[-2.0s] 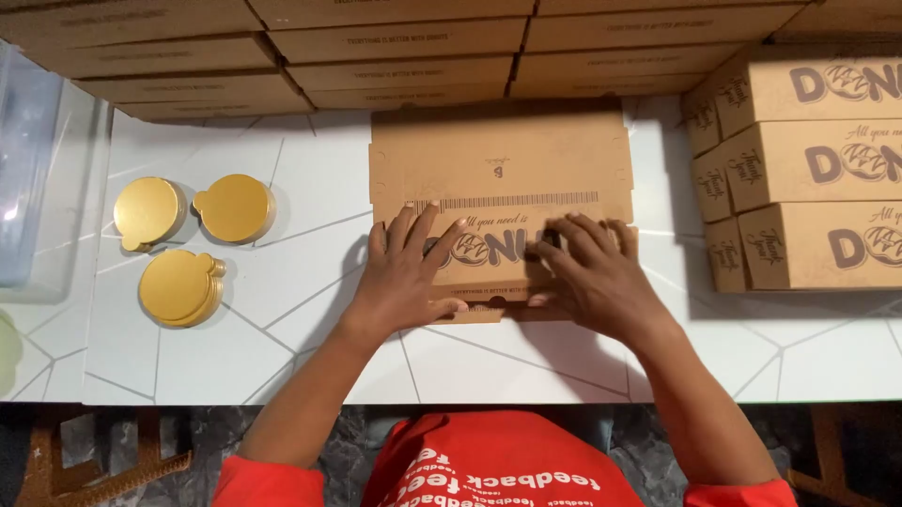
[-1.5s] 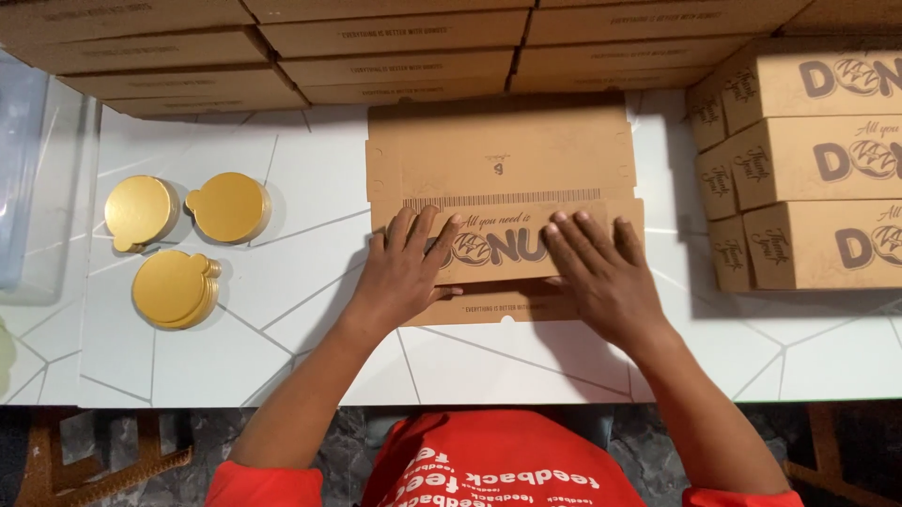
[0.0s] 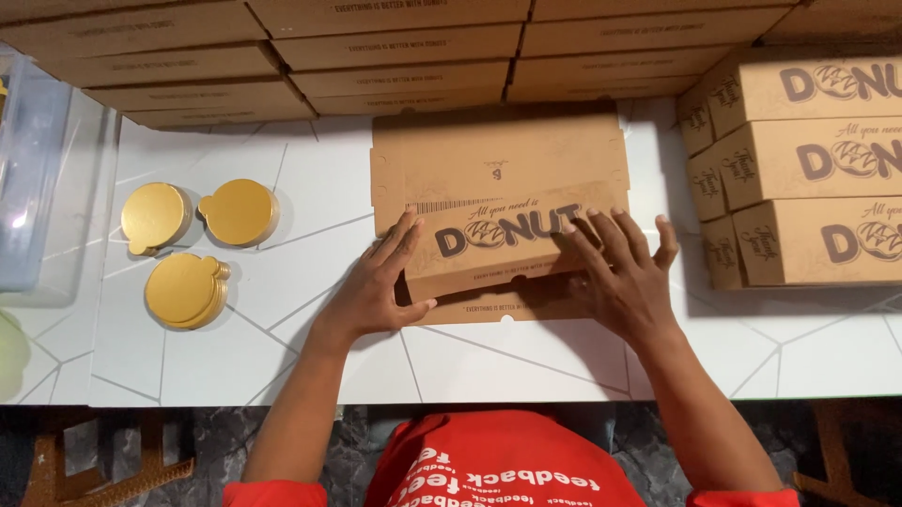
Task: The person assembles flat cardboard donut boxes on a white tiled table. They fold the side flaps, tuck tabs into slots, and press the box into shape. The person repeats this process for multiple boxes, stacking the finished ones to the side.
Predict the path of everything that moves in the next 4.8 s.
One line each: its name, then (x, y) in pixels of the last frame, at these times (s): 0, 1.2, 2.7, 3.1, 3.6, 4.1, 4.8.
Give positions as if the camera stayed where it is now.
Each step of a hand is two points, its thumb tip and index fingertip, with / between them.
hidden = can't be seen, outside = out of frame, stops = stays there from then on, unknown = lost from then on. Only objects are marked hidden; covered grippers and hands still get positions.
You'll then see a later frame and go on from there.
brown cardboard donut box: (499, 242) (508, 230) (529, 249) (529, 248) (528, 250) (528, 246) (531, 242)
left hand: (434, 309)/(426, 220) (411, 231)/(408, 250) (402, 243)/(404, 230) (402, 242)/(408, 239) (412, 248)/(411, 240) (401, 240)/(404, 239) (408, 245)/(409, 245)
right hand: (572, 269)/(567, 229) (481, 167)/(472, 172) (424, 252)/(423, 250) (431, 259)/(431, 257) (414, 263)/(422, 255) (426, 258)/(428, 260) (433, 263)/(440, 263)

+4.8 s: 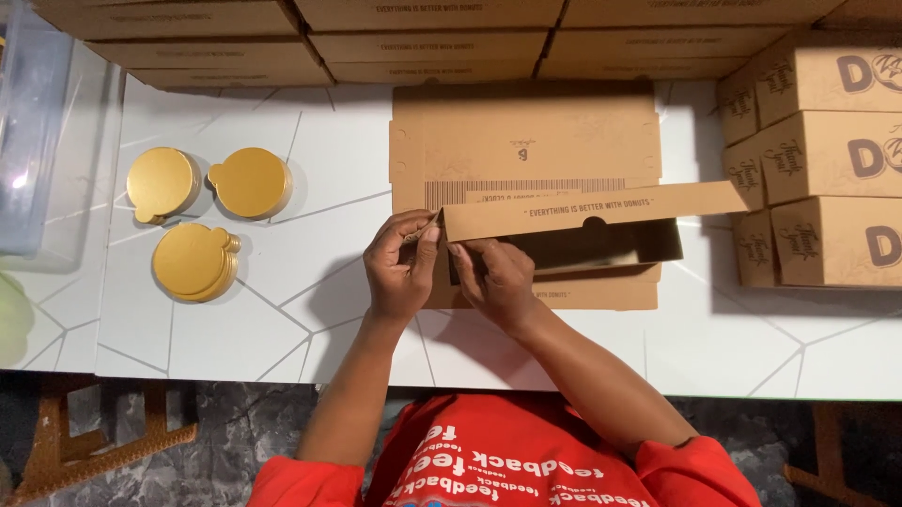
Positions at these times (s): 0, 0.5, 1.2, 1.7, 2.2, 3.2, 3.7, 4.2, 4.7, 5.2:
brown cardboard donut box: (561, 231) (561, 230) (562, 219) (562, 221) (559, 216) (554, 188) (554, 188) (550, 200) stops
left hand: (432, 228)/(432, 228) (435, 234)/(435, 232) (436, 226)/(433, 228) (441, 237)/(438, 239) (448, 246)/(440, 236) (466, 262)/(445, 253) (472, 261)/(449, 259) (464, 266)/(445, 259) stops
right hand: (456, 248)/(463, 248) (455, 250)/(462, 248) (459, 244)/(461, 244) (465, 251)/(468, 249) (464, 248)/(458, 248) (475, 234)/(466, 241) (473, 243)/(464, 243) (455, 258)/(457, 251) (461, 259)/(464, 255) (466, 250)/(454, 249)

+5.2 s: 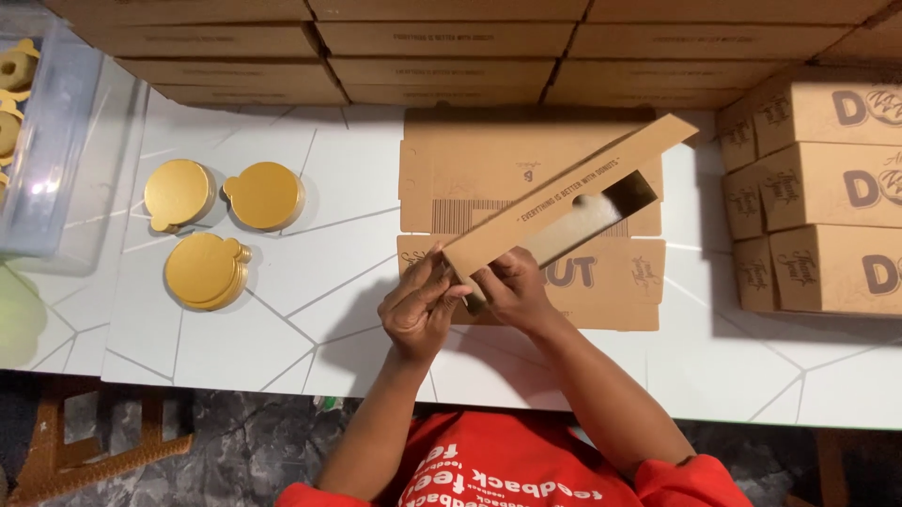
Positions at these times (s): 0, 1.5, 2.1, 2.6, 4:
brown cardboard donut box: (552, 215) (562, 211) (559, 208) (556, 220) (514, 236)
left hand: (470, 285)/(456, 277) (462, 272)/(458, 272) (463, 262)/(455, 262) (442, 246)/(434, 246) (372, 209)/(380, 194)
right hand: (473, 266)/(461, 264) (469, 271)/(474, 273) (478, 252)/(498, 288) (484, 253)/(480, 250) (635, 255)/(640, 216)

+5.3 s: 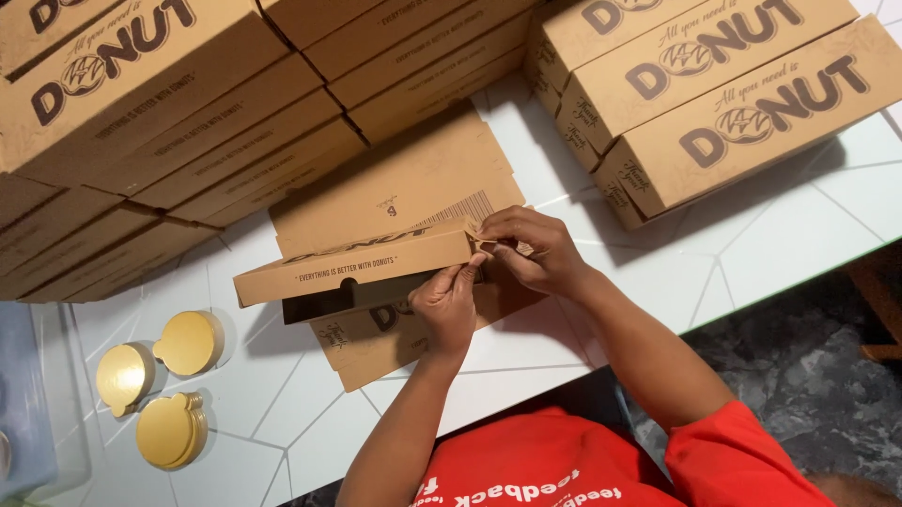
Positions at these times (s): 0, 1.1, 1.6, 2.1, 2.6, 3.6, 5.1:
left hand: (480, 253)/(476, 254) (482, 259)/(474, 257) (487, 260)/(478, 254) (477, 265)/(481, 262) (479, 263)/(472, 247) (468, 273)/(465, 278) (352, 349)/(345, 362)
right hand: (487, 242)/(480, 241) (484, 238)/(479, 237) (485, 242)/(479, 240) (492, 240)/(484, 241) (490, 249)/(486, 242) (482, 261)/(488, 253) (482, 252)/(480, 218)

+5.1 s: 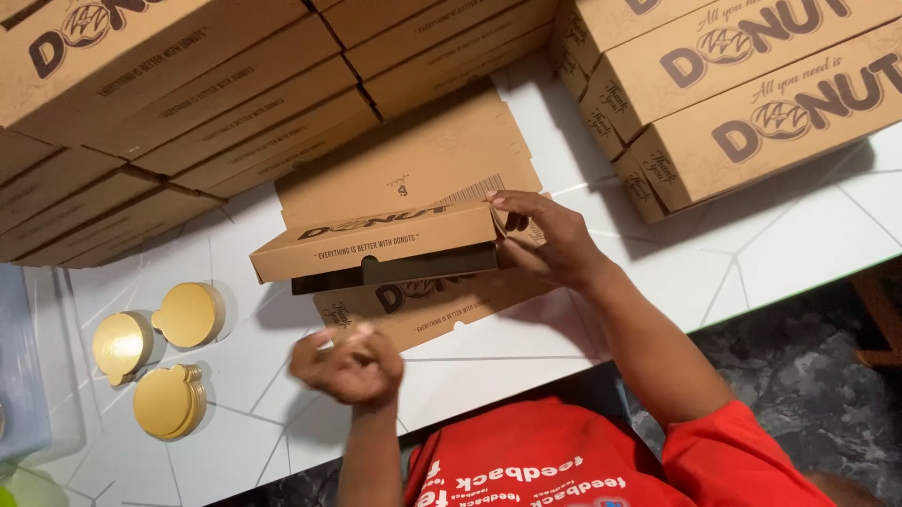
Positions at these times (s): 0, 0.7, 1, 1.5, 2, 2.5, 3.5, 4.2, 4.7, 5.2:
brown cardboard donut box: (383, 248) (397, 257) (403, 256) (402, 261) (413, 257) (412, 258) (424, 249) (423, 246) (424, 249) (439, 237)
left hand: (356, 329)/(350, 342) (299, 298)/(264, 274) (296, 295)/(272, 282) (278, 298)/(278, 261) (285, 296)/(288, 260) (296, 298)/(294, 262) (304, 309)/(301, 268) (357, 308)/(311, 257) (354, 307)/(338, 260) (333, 290)/(320, 256)
right hand: (496, 236)/(496, 201) (522, 217)/(505, 171) (532, 206)/(511, 169) (541, 208)/(497, 167) (532, 183)/(513, 162) (529, 177)/(510, 153) (546, 182)/(530, 168) (518, 207)/(521, 161) (506, 237)/(511, 164) (559, 168)/(542, 172)

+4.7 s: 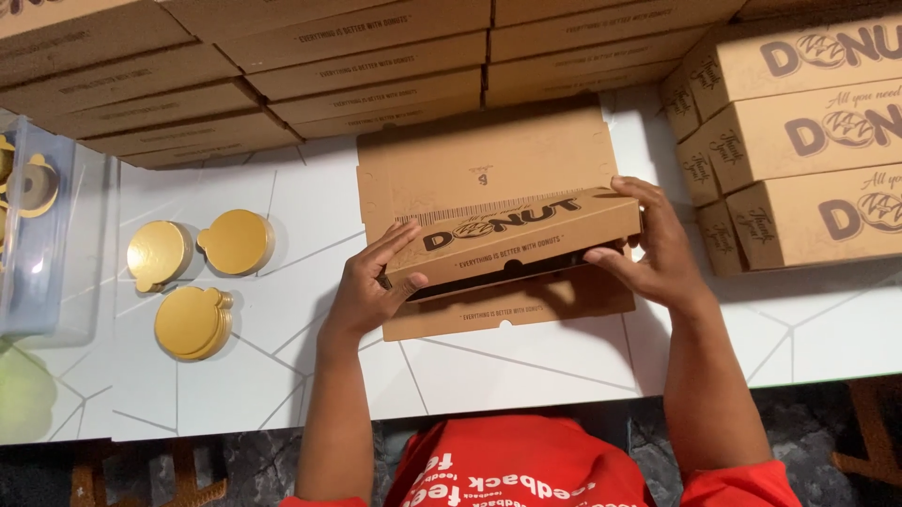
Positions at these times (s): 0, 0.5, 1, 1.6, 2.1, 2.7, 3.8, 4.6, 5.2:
brown cardboard donut box: (510, 242) (522, 235) (503, 245) (498, 261) (492, 257) stops
left hand: (430, 279)/(420, 231) (406, 258)/(401, 221) (400, 280)/(402, 245) (443, 313)/(422, 251) (472, 300)/(459, 239) (467, 300)/(456, 244) (440, 303)/(450, 259) (418, 298)/(418, 270) (454, 306)/(433, 271)
right hand: (590, 253)/(619, 184) (656, 201)/(636, 200) (634, 242)/(607, 203) (582, 297)/(583, 247) (502, 295)/(497, 248) (528, 286)/(518, 249) (578, 285)/(559, 240) (582, 284)/(567, 259) (547, 299)/(555, 259)

